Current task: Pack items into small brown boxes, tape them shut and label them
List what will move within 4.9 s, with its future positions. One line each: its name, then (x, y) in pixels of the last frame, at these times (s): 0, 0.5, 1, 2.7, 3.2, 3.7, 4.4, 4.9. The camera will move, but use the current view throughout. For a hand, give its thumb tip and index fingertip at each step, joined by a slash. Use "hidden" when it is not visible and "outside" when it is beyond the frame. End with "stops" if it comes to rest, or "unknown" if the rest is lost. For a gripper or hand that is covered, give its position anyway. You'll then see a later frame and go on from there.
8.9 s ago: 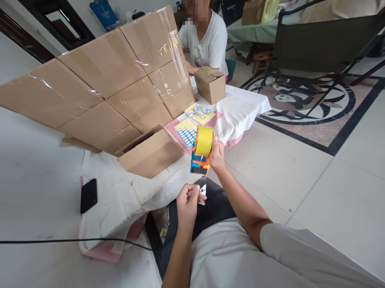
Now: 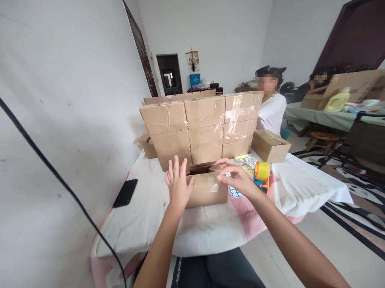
small brown cardboard box: (203, 186) (204, 187) (203, 186) (187, 179) stops
yellow sheet of blue-bordered labels: (236, 187) (236, 187) (236, 187) hidden (238, 180) (241, 183) (230, 173) (233, 173)
strip of clear tape: (214, 182) (209, 171) (204, 172) hidden hidden hidden hidden hidden
small white label sticker: hidden hidden hidden hidden hidden hidden (216, 196) (197, 185)
left hand: (190, 177)/(186, 160) (196, 185)/(195, 177) (196, 186)/(194, 178) (244, 208)/(239, 194) (242, 195)/(235, 187) (234, 193)/(236, 190) (211, 193)/(214, 195) (195, 186)/(195, 189)
right hand: (216, 176)/(219, 179) (210, 165)/(211, 169) (205, 172)/(209, 174) unknown

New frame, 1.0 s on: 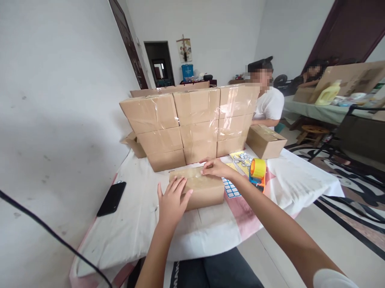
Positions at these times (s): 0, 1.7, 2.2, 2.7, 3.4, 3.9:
small brown cardboard box: (197, 188) (180, 182) stops
yellow sheet of blue-bordered labels: (232, 186) hidden (234, 181) (238, 185) (226, 173) (229, 173)
small white label sticker: hidden hidden hidden hidden (211, 200) (190, 189)
left hand: (189, 190)/(187, 180) (240, 209)/(235, 194) (239, 198)/(231, 188) (231, 196)/(232, 193) (206, 197)/(209, 199) (188, 191)/(189, 194)

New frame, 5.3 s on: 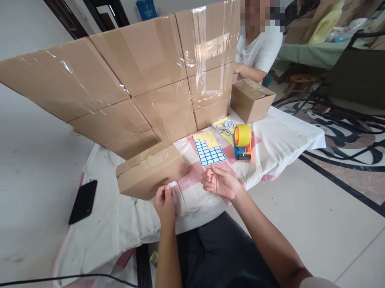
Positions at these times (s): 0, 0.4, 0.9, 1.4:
right hand: (210, 165)/(210, 177) (202, 175)/(203, 188) (196, 189)/(195, 188) (194, 189)/(194, 191)

